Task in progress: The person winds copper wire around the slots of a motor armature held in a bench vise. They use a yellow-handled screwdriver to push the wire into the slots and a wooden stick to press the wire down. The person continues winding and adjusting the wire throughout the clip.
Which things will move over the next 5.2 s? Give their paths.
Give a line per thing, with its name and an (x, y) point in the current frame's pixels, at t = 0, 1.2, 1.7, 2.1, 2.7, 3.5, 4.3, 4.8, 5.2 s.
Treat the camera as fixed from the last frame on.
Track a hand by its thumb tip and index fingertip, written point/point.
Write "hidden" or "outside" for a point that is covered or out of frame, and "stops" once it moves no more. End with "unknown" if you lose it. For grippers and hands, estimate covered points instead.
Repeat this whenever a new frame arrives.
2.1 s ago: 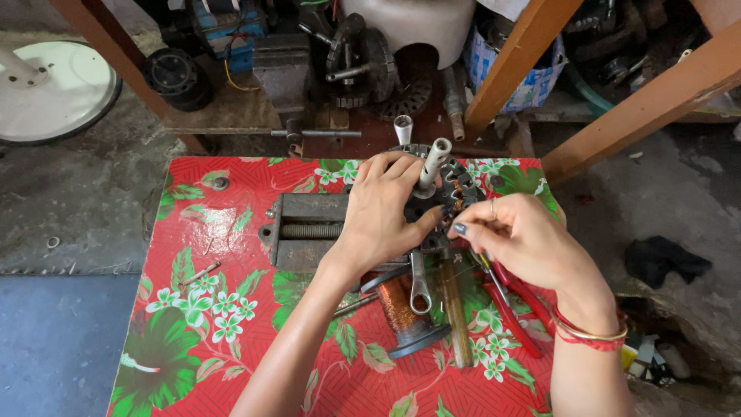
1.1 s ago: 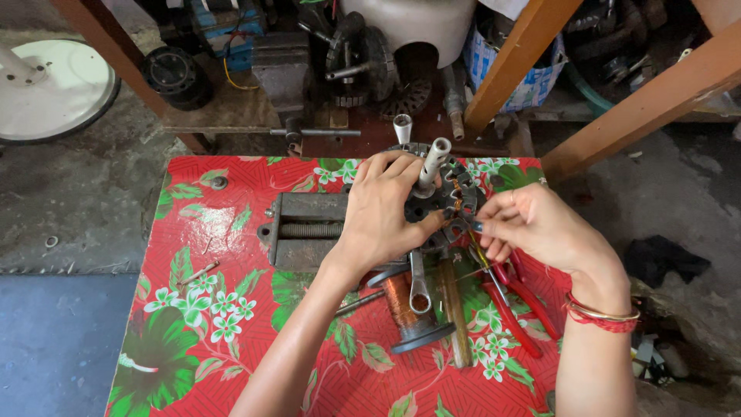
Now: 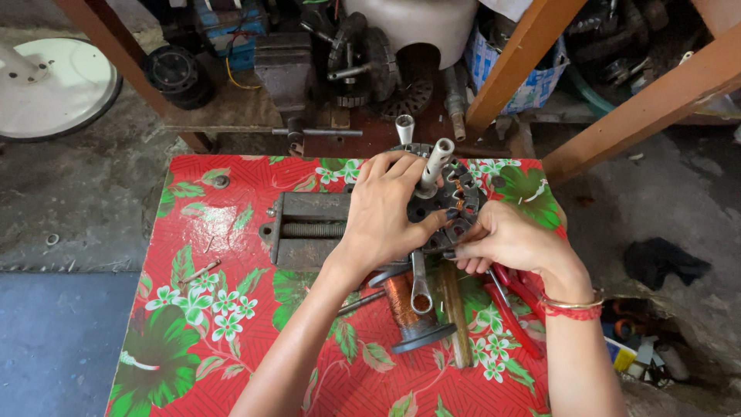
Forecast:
spool of copper wire: (408, 301) (392, 298) (382, 304) stops
thin copper wire strand: (447, 253) (458, 254) (483, 214) (452, 202) (471, 187) (454, 250) (431, 270) (443, 224) (437, 212)
round slotted motor armature with shaft: (432, 200) (433, 198) (433, 198) (430, 199) (430, 200) (430, 201) (430, 199) (430, 186) (422, 165)
left hand: (440, 218)/(430, 176) (445, 216)/(432, 178) (445, 215)/(429, 174) (440, 226)/(431, 172) (440, 227)/(434, 182) (439, 222)/(433, 180) (424, 202)/(431, 178) (429, 188)/(433, 168) (421, 169)/(420, 144)
right hand: (460, 253)/(462, 258) (482, 249)/(461, 256) (527, 211)/(494, 210) (477, 191)/(456, 199) (489, 186)/(473, 190) (462, 253)/(472, 264) (447, 270)/(432, 275) (454, 235)/(458, 245) (440, 212)/(439, 216)

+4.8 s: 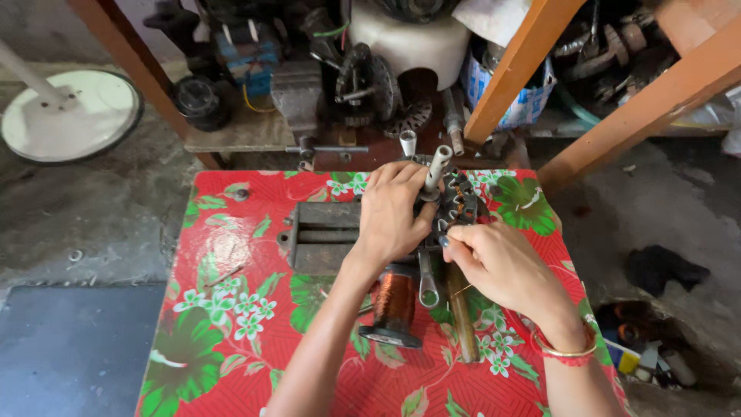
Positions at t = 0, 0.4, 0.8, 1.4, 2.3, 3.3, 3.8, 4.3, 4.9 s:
thin copper wire strand: (445, 237) (439, 227) (427, 201) (420, 224) (447, 215) (437, 211) (439, 210) (439, 201) (447, 183)
round slotted motor armature with shaft: (432, 202) (423, 183) (414, 174) (413, 171) (413, 172) (419, 172) stops
left hand: (430, 204)/(434, 185) (422, 186)/(421, 163) (414, 176)/(415, 154) (412, 171)/(414, 152) (413, 173)/(411, 151) (418, 174)/(419, 154) (419, 173)/(419, 154) (419, 174)/(421, 155) (440, 187)/(416, 156)
right hand: (456, 248)/(460, 257) (441, 227)/(441, 231) (430, 205)/(432, 210) (422, 230)/(425, 236) (447, 225)/(453, 220) (438, 216)/(436, 213) (444, 230)/(440, 212) (446, 202)/(438, 202) (461, 194)/(447, 181)

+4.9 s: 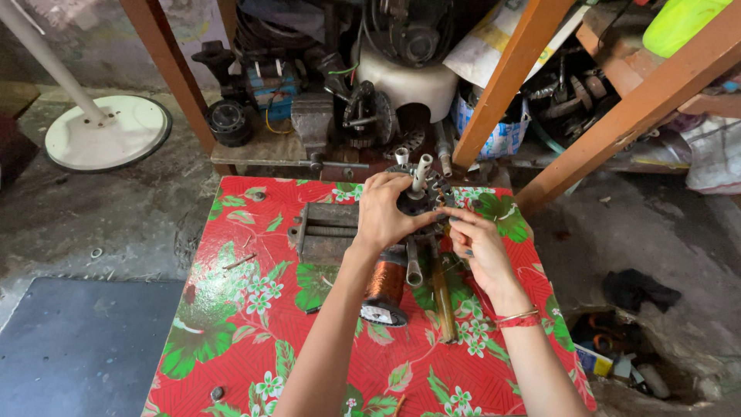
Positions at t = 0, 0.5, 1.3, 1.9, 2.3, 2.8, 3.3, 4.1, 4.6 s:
spool of copper wire: (386, 284) (386, 284) (386, 284) (386, 284) (395, 283) (395, 282) (395, 282) (395, 282) (397, 299)
thin copper wire strand: (441, 212) (447, 230) (431, 241) (441, 234) (442, 215) (453, 212) (450, 227) (439, 239) (460, 212)
left hand: (434, 214)/(413, 186) (431, 214)/(414, 185) (430, 216)/(413, 187) (422, 205)/(417, 186) (427, 203)/(417, 185) (433, 216)/(417, 187) (432, 216)/(417, 186) (422, 207)/(419, 190) (425, 209)/(421, 189)
right hand: (454, 223)/(441, 211) (450, 233)/(451, 227) (432, 245)/(433, 237) (449, 238)/(440, 234) (461, 239)/(442, 214) (464, 217)/(453, 211) (454, 234)/(454, 228) (452, 238)/(441, 240) (489, 208)/(467, 212)

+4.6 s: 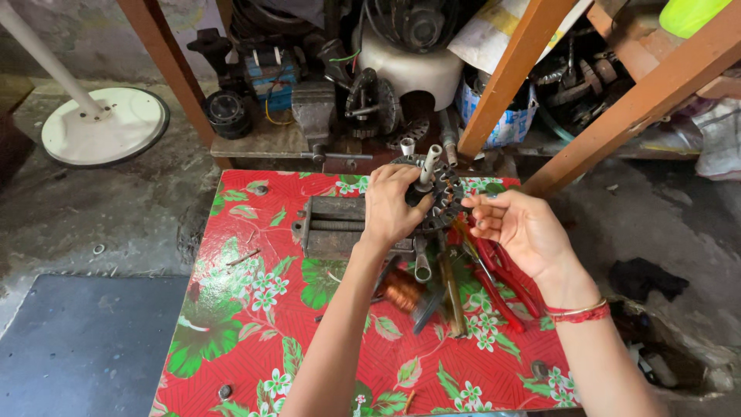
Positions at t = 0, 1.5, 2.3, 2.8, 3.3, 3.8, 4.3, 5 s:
spool of copper wire: (402, 291) (388, 309) stops
thin copper wire strand: (464, 202) (456, 194) (457, 222) (431, 248) hidden hidden hidden hidden
round slotted motor armature with shaft: (426, 195) (424, 195) (423, 196) (425, 198) (424, 202) (428, 210) (429, 219) (428, 222)
thin flat brown strip: hidden hidden hidden hidden hidden (486, 171) (470, 215) (425, 225)
left hand: (429, 199)/(424, 179) (433, 205)/(423, 180) (435, 205)/(421, 179) (432, 207)/(420, 180) (404, 214)/(391, 157) (397, 224)/(387, 177) (396, 235)/(388, 186) (395, 241)/(389, 189)
right hand: (494, 196)/(471, 201) (469, 202)/(453, 196) (464, 225)/(464, 224) (436, 251)/(434, 249) (441, 217)/(438, 206) (487, 180)/(488, 172) (488, 219)/(478, 209) (446, 221)/(443, 209)

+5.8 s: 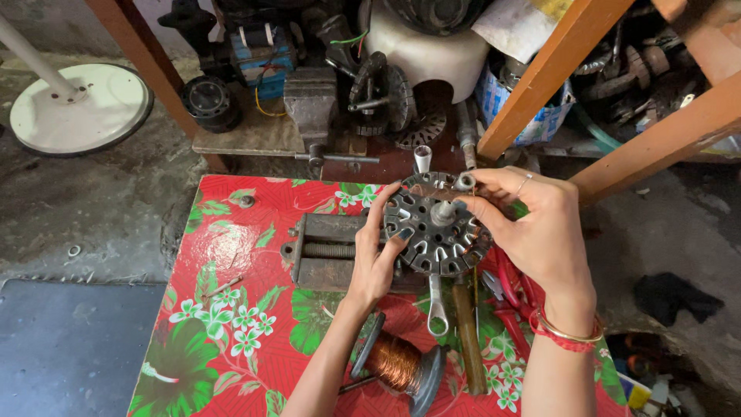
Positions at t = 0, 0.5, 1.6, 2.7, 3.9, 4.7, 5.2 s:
round slotted motor armature with shaft: (438, 222) (437, 222) (434, 224) (431, 224) (426, 224) (412, 228) (412, 229)
thin flat brown strip: (440, 193) (434, 193) (424, 213) (428, 203) (434, 196) (404, 217) (411, 204)
left hand: (399, 242)/(395, 184) (398, 242)/(395, 185) (397, 242)/(393, 185) (394, 241)/(390, 185) (388, 244)/(386, 186) (374, 250)/(374, 188) (372, 251)/(373, 188)
right hand: (462, 200)/(466, 178) (459, 204)/(464, 182) (450, 215)/(454, 196) (448, 211)/(453, 195) (449, 206)/(455, 175) (429, 221)/(442, 210) (432, 213)/(441, 198)

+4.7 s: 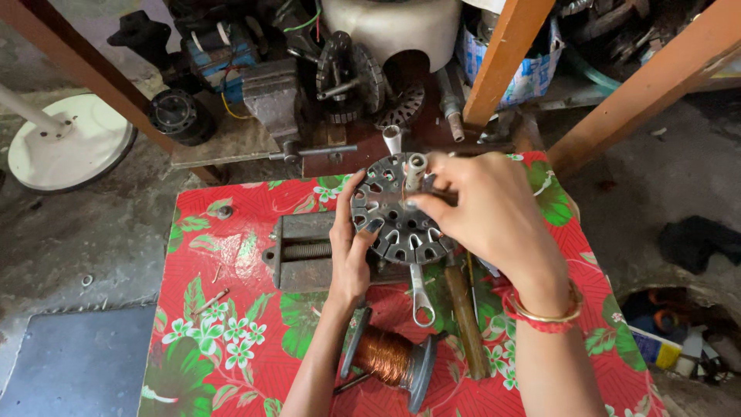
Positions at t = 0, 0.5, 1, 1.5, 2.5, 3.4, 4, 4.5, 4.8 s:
left hand: (371, 236)/(363, 173) (369, 237)/(361, 173) (369, 239)/(361, 174) (369, 239)/(361, 174) (371, 238)/(363, 175) (374, 238)/(357, 183) (371, 243)/(356, 175) (380, 245)/(348, 169) (379, 244)/(339, 169)
right hand: (420, 198)/(432, 185) (419, 190)/(427, 173) (416, 199)/(426, 186) (422, 202)/(417, 176) (418, 204)/(418, 180) (423, 196)/(432, 181) (413, 196)/(409, 167) (414, 199)/(418, 182) (416, 203)/(420, 185)

